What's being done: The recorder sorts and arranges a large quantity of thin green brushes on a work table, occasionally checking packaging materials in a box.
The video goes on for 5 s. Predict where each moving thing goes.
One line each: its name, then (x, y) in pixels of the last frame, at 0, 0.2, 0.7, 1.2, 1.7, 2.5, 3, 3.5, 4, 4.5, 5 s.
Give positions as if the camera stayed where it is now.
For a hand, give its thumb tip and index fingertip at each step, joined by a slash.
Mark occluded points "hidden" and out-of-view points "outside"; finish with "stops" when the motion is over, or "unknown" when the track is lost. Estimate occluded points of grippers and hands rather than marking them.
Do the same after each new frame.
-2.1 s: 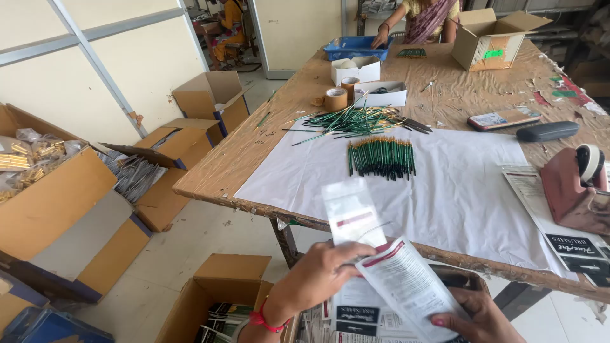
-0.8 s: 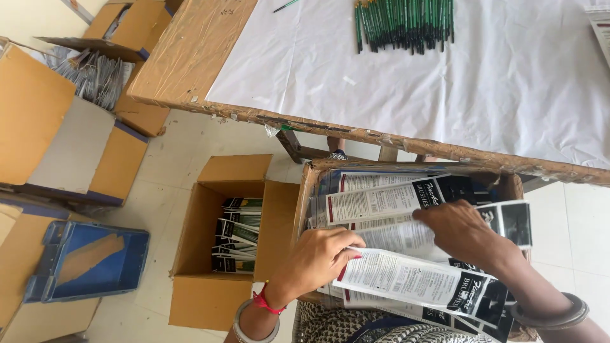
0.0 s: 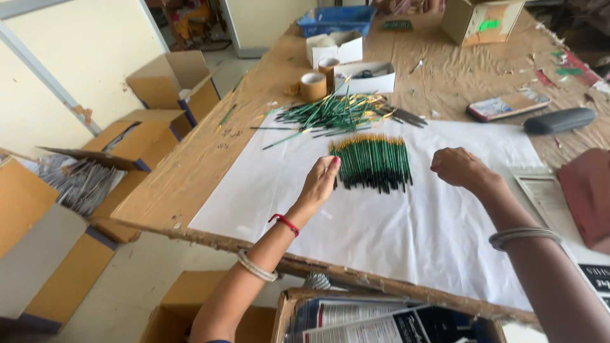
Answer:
large batch of green brushes: (371, 163) (377, 158) (389, 155) (390, 147) (419, 134) (420, 158) (405, 153) stops
thick bundle of green brushes: hidden hidden hidden hidden hidden hidden (449, 174) (462, 171) stops
single thin green brush: hidden hidden hidden (357, 134) (357, 134) (357, 134) (364, 141) (363, 137) (384, 109) (404, 102) (401, 100)
left hand: (337, 160)/(337, 160) (340, 138)/(329, 150) (376, 121)/(364, 140) (378, 130)/(380, 139) (420, 148)/(416, 131) (416, 156)/(392, 153) (361, 155)/(363, 146) (344, 147)/(345, 147) (363, 127)/(361, 119) (387, 127)/(383, 117) (385, 126)/(381, 117)
right hand: (437, 166)/(435, 167) (405, 141)/(427, 159) (379, 156)/(382, 153) (379, 151)/(392, 151) (419, 170)/(421, 155) (420, 170)/(425, 179) (432, 172)/(437, 181) (446, 168)/(448, 175) stops

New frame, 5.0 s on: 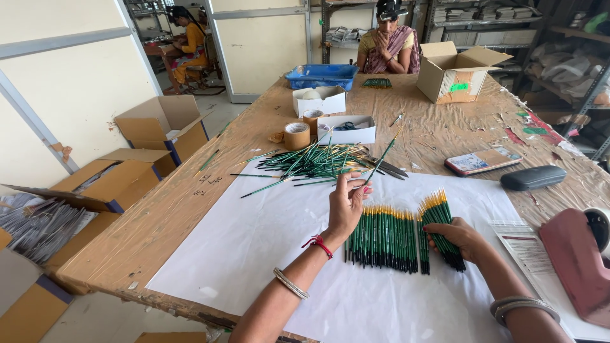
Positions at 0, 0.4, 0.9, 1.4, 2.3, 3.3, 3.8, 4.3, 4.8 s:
thick bundle of green brushes: (442, 232) (442, 230) (442, 231) (441, 231) (406, 220) (354, 251) (353, 251) (357, 251) (359, 251)
single thin green brush: (377, 166) (371, 163) (373, 164) (375, 165) (373, 202) hidden hidden hidden hidden
left hand: (364, 185)/(360, 175) (363, 185)/(360, 175) (364, 187)/(362, 177) (365, 188)/(363, 178) (356, 242)/(358, 229) (337, 220)/(342, 226) (341, 226)/(347, 226) (337, 224)/(342, 224) (343, 231)/(341, 227)
right hand: (426, 226)/(428, 232) (426, 226)/(428, 232) (426, 226)/(427, 232) (424, 227)/(426, 232) (384, 223)/(374, 215) (336, 271)/(333, 257) (336, 282)/(331, 270) (339, 275)/(334, 263) (341, 273)/(337, 260)

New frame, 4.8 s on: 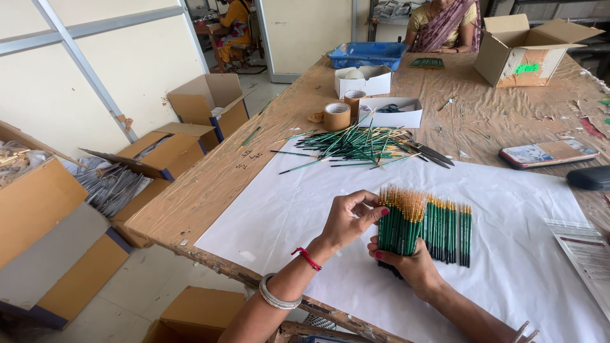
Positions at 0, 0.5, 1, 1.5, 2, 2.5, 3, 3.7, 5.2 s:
small bunch of green brushes: hidden (368, 212) (358, 206) (355, 207) (353, 216) (354, 215) (349, 211) (351, 215) (252, 211)
left hand: (384, 210)/(382, 207) (373, 197)/(377, 197) (382, 205)/(384, 207) (381, 200)/(381, 206) (391, 212)/(387, 215) (385, 205)/(387, 211) (368, 190)/(371, 196) (392, 213)/(381, 217) (298, 200)/(300, 192)

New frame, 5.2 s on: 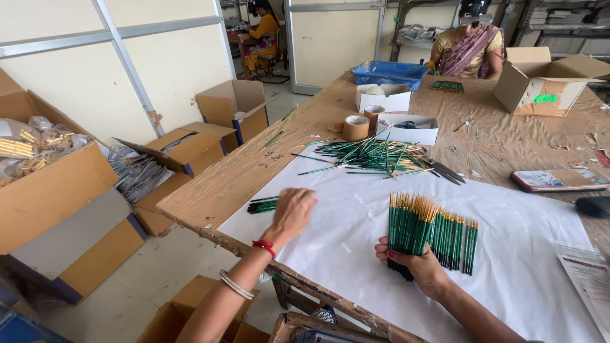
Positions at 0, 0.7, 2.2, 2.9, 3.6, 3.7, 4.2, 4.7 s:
thick bundle of green brushes: (409, 235) (408, 232) (420, 235) (421, 235) stops
left hand: (313, 200)/(315, 193) (375, 204)/(377, 202) (420, 242)/(421, 237) (410, 216)/(401, 219) (406, 211)/(406, 215) (410, 215)/(406, 218) stops
right hand: (390, 253)/(383, 240) (390, 252)/(382, 239) (400, 254)/(397, 245) (397, 254)/(397, 244) (395, 254)/(396, 246) (395, 254)/(396, 246) (399, 253)/(395, 242) (400, 254)/(395, 241)

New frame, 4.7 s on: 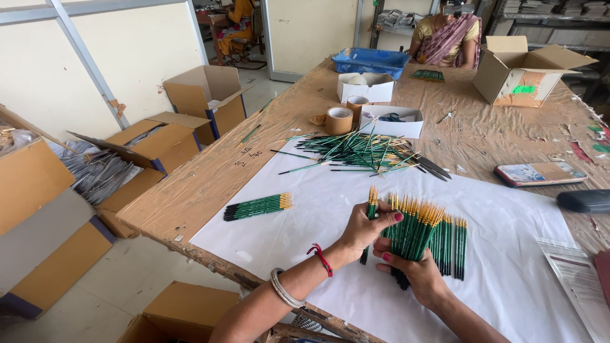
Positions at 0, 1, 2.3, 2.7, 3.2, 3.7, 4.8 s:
small bunch of green brushes: (369, 224) (356, 205) (310, 202) stops
left hand: (399, 215)/(398, 216) (369, 194)/(362, 204) (397, 225)/(407, 235) (414, 235)/(411, 239) (414, 239)/(413, 241) (412, 242)/(406, 244) (416, 246)/(411, 236)
right hand: (388, 255)/(382, 241) (396, 249)/(392, 257) (404, 265)/(394, 259) (397, 270)/(389, 258) stops

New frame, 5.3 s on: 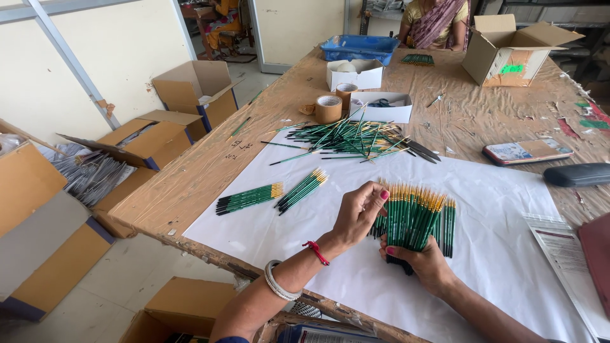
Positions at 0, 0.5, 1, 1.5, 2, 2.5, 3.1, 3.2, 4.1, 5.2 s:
thick bundle of green brushes: (409, 227) (410, 226) (411, 227) (412, 228) (412, 227) (412, 227) (409, 227) (409, 227) (434, 206) (464, 261)
small bunch of green brushes: hidden hidden (372, 205) (366, 214) (366, 216) (373, 213) (369, 217) (368, 217) (259, 226) (252, 218)
left hand: (386, 194)/(387, 198) (398, 206)/(390, 200) (399, 205)/(394, 209) (386, 191)/(388, 199) (393, 196)/(394, 202) (397, 203)/(401, 201) (403, 213)/(401, 216) (403, 213)/(399, 216) (280, 240)/(258, 225) (437, 275)/(440, 251)
right hand: (389, 248)/(384, 240) (389, 249)/(385, 241) (390, 248)/(380, 232) (390, 247)/(379, 231) (389, 249)/(377, 233) (387, 248)/(377, 234) (387, 250)/(374, 236) (386, 250)/(373, 236) (430, 213)/(421, 227) (443, 278)/(433, 268)

